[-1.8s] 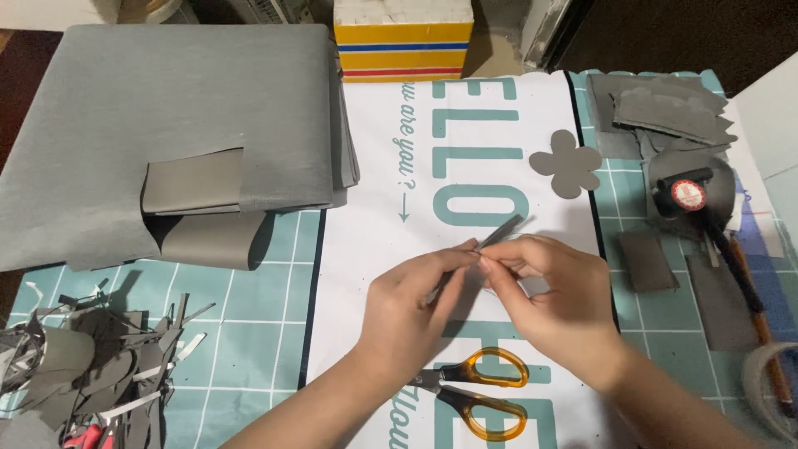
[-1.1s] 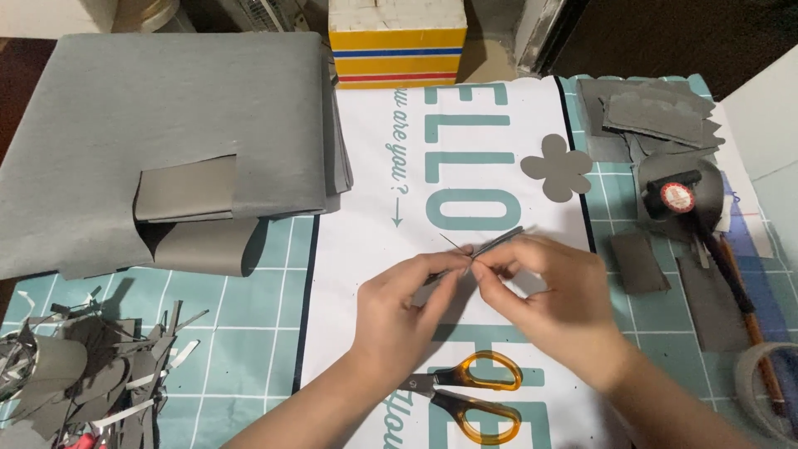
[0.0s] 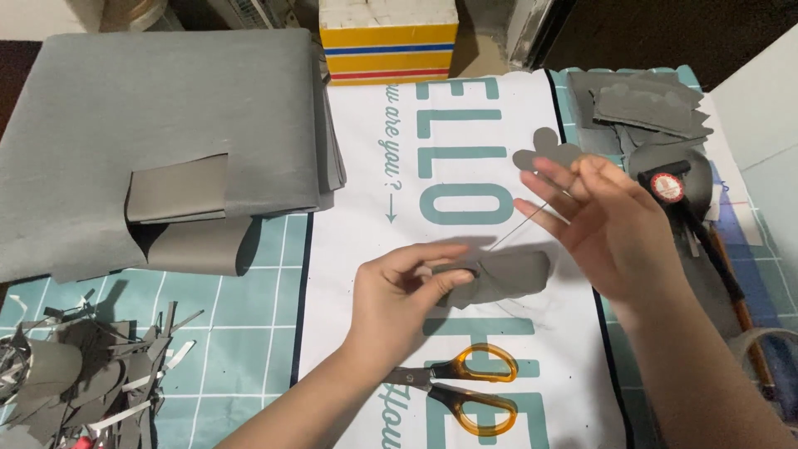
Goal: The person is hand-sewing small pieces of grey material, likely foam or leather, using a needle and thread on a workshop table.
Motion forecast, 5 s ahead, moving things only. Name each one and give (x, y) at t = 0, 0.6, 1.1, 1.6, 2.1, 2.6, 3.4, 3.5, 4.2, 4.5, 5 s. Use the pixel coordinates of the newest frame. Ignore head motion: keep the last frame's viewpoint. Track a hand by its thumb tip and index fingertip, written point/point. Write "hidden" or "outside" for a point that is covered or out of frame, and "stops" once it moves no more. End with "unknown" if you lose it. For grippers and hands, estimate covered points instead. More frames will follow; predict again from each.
grey piece with jagged edge: (490, 276) (476, 273) (471, 274) (476, 289) (467, 262) (454, 271) (451, 255) (455, 253) (449, 244) (429, 228) (447, 281)
sewing needle with thread: (575, 172) hidden hidden hidden (548, 193) (464, 250) (461, 251) (461, 254) (459, 246) (542, 190) (529, 211)
left hand: (467, 275)/(463, 250) (442, 254)/(443, 240) (440, 250)/(441, 236) (449, 256)/(447, 246) (447, 261)/(447, 238) (440, 246)/(449, 241) (445, 268)/(451, 256) (450, 274)/(452, 260) (435, 257)/(434, 244) (399, 225)/(399, 215) (424, 240)/(431, 241)
right hand: (583, 168)/(579, 179) (778, 149)/outside unknown

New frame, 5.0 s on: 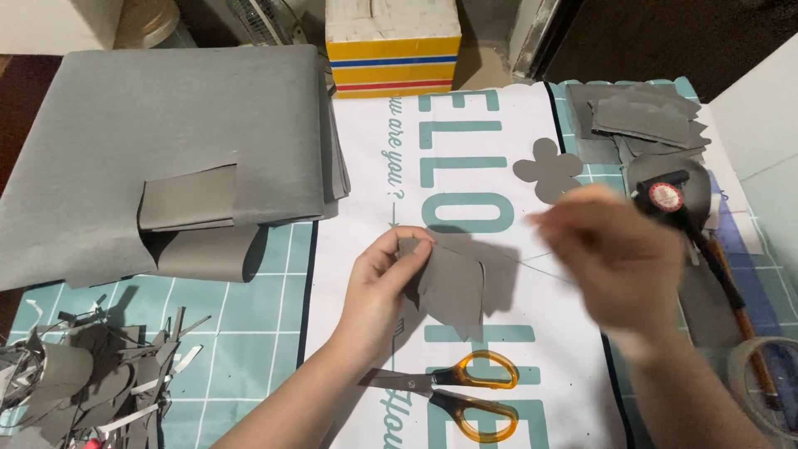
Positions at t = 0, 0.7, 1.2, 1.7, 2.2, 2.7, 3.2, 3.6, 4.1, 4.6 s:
grey piece with jagged edge: (448, 284) (395, 312) (396, 313) (431, 295) (437, 300) (452, 303) (453, 313) (464, 317) (458, 309) (462, 302)
sewing needle with thread: (525, 217) (439, 287) (440, 288) (461, 271) (461, 258) (459, 260) (460, 270) (466, 269) (456, 262) hidden
left hand: (425, 245)/(432, 246) (406, 263)/(431, 283) (416, 266)/(437, 288) (435, 259)/(431, 278) (436, 257)/(421, 276) (433, 260)/(409, 279) (444, 269)/(417, 287) (452, 268)/(427, 283) (440, 264)/(415, 283) (450, 262)/(429, 276)
right hand: (541, 234)/(541, 223) (462, 295)/(462, 289) (464, 296)/(463, 291) (470, 283)/(470, 278) (485, 270)/(475, 268) (501, 279)/(469, 263) (503, 288)/(468, 274) (480, 264)/(472, 274) (480, 277)/(464, 270) (476, 268)/(470, 256)

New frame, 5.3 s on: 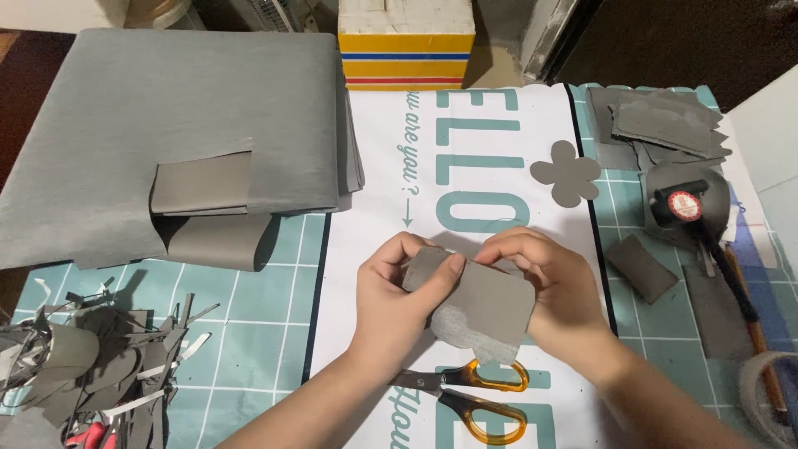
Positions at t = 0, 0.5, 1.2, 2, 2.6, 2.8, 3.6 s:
grey piece with jagged edge: (476, 303) (475, 303) (477, 304) (476, 297) (493, 310) (497, 317) (491, 301)
left hand: (464, 260)/(440, 275) (462, 262)/(438, 275) (456, 261)/(433, 275) (462, 262)/(441, 277) (479, 279)/(476, 278) (489, 285)/(482, 278) (479, 279)/(475, 268)
right hand: (484, 282)/(481, 261) (478, 284)/(471, 263) (487, 286)/(478, 265) (485, 279)/(490, 258) (498, 262)/(493, 272) (494, 252)/(493, 261) (514, 232)/(503, 244)

